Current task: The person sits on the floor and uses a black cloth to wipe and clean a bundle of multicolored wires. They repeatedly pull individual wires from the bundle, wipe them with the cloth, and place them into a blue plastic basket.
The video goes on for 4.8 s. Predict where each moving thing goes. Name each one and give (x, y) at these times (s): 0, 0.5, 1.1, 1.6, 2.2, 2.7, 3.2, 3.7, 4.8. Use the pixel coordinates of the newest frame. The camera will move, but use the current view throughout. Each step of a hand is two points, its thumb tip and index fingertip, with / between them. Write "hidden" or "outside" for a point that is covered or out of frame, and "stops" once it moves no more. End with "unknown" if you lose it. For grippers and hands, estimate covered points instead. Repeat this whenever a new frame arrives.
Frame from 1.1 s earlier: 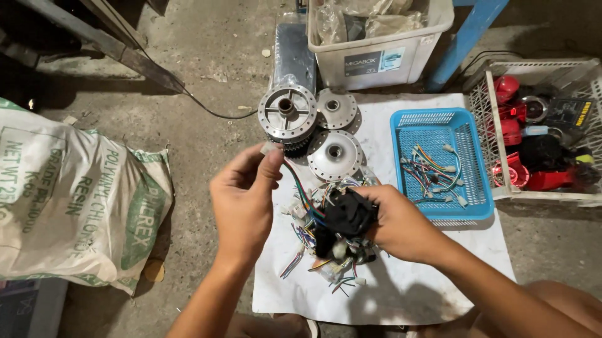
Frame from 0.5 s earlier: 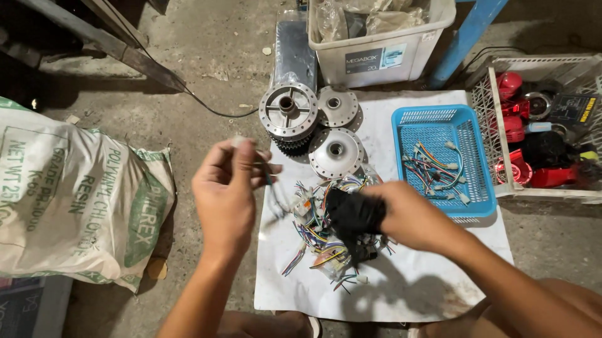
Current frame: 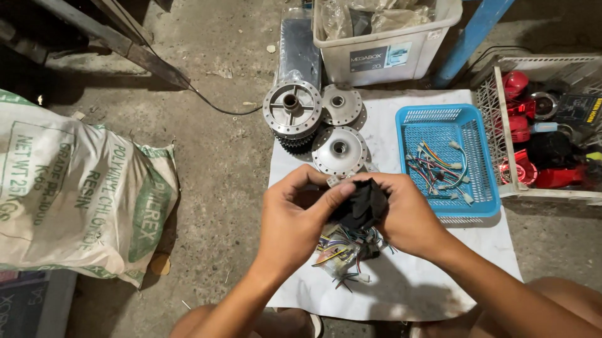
black cloth: (362, 207) (332, 227) (336, 215) (343, 211) (373, 187) (367, 196) (360, 202) (395, 172) (379, 194)
multicolored wire harness with white connector: (327, 188) (295, 191) (286, 150) (287, 154) (307, 195) (307, 201) (311, 198) (324, 186) (339, 196)
left hand: (354, 190)/(339, 189) (268, 141)/(267, 148) (307, 156)/(306, 154) (291, 170)/(288, 145) (317, 212)/(346, 190) (342, 201)/(340, 189) (331, 196)/(342, 189) (332, 188)/(339, 183) (357, 201)/(353, 182)
right hand: (344, 212)/(341, 194) (322, 238)/(321, 223) (333, 228)/(337, 219) (351, 216)/(330, 188) (382, 172)/(371, 157) (354, 205)/(355, 172) (373, 209)/(353, 174) (426, 135)/(405, 125) (358, 187)/(359, 181)

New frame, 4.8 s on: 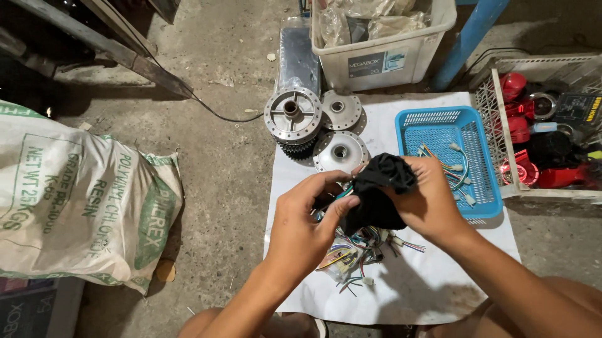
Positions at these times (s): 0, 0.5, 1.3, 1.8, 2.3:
black cloth: (379, 192) (376, 192) (345, 226) stops
multicolored wire harness with white connector: (339, 195) (329, 200) (326, 245) (305, 173) (308, 170)
left hand: (357, 199)/(352, 181) (345, 194)/(349, 193) (344, 194)/(341, 186) (316, 178)/(319, 183) (324, 176)/(329, 169)
right hand: (358, 186)/(358, 180) (364, 183)/(366, 183) (333, 238)/(332, 221) (350, 236)/(343, 230) (346, 235)/(345, 233)

